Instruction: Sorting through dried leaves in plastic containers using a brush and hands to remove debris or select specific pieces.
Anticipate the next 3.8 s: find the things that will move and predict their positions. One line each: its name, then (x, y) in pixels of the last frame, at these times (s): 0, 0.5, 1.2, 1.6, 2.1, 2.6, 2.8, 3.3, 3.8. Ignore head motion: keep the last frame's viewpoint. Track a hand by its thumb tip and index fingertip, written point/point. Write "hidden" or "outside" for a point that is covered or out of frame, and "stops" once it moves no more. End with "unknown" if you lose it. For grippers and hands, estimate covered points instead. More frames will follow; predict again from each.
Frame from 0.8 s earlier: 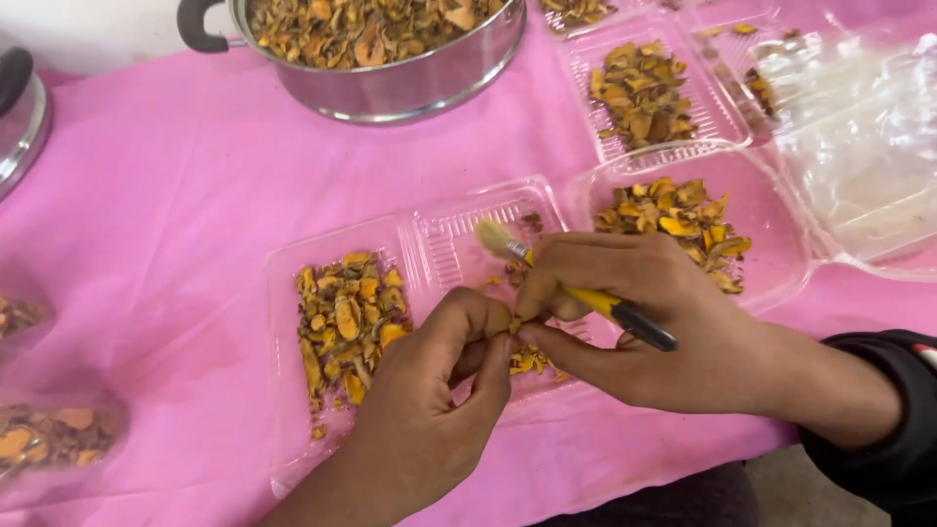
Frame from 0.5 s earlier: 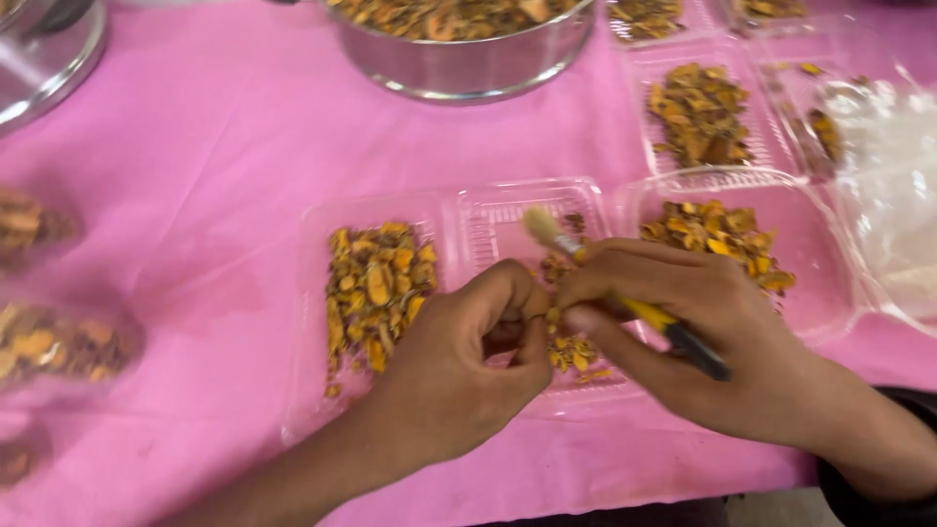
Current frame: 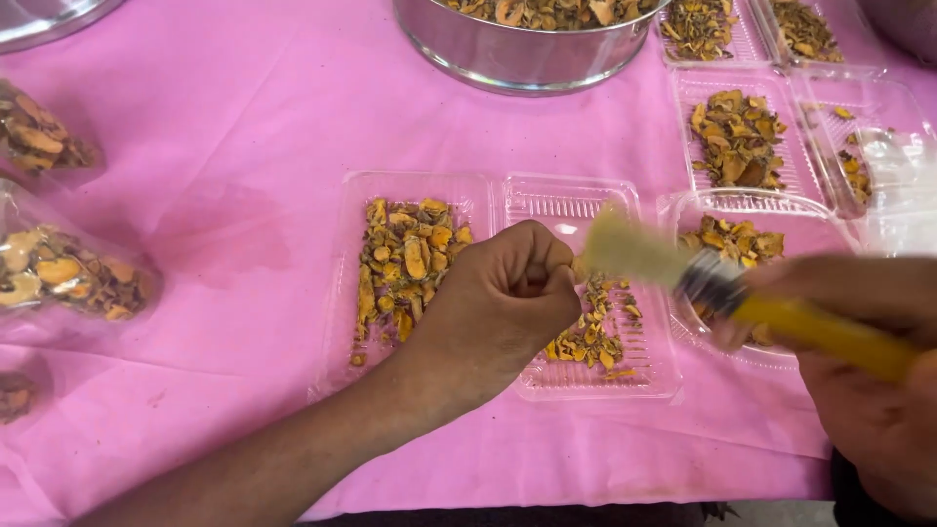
yellow-handled paintbrush: (813, 325) (785, 350) (764, 381) (813, 352) (719, 304) (707, 314) (786, 295) (761, 365) (794, 311)
small dried yellow-brown piece: (578, 269) (573, 279) (568, 285) (578, 284) (620, 312) (616, 336) (578, 286) (577, 290) (577, 294)
left hand: (570, 297)/(548, 302) (578, 299)/(558, 307) (562, 299)/(563, 306) (568, 302)/(562, 310) (607, 326)/(600, 340) (598, 348)/(592, 352) (576, 312)/(556, 322) (568, 305)/(548, 314) (562, 313)/(546, 321)
right hand: outside/(794, 260) (818, 386)/(711, 320) (831, 402)/(703, 320) (789, 367)/(681, 330) (652, 332)/(642, 304) (651, 349)/(642, 322) (816, 329)/(697, 265) (836, 388)/(732, 315) (737, 331)/(760, 381)

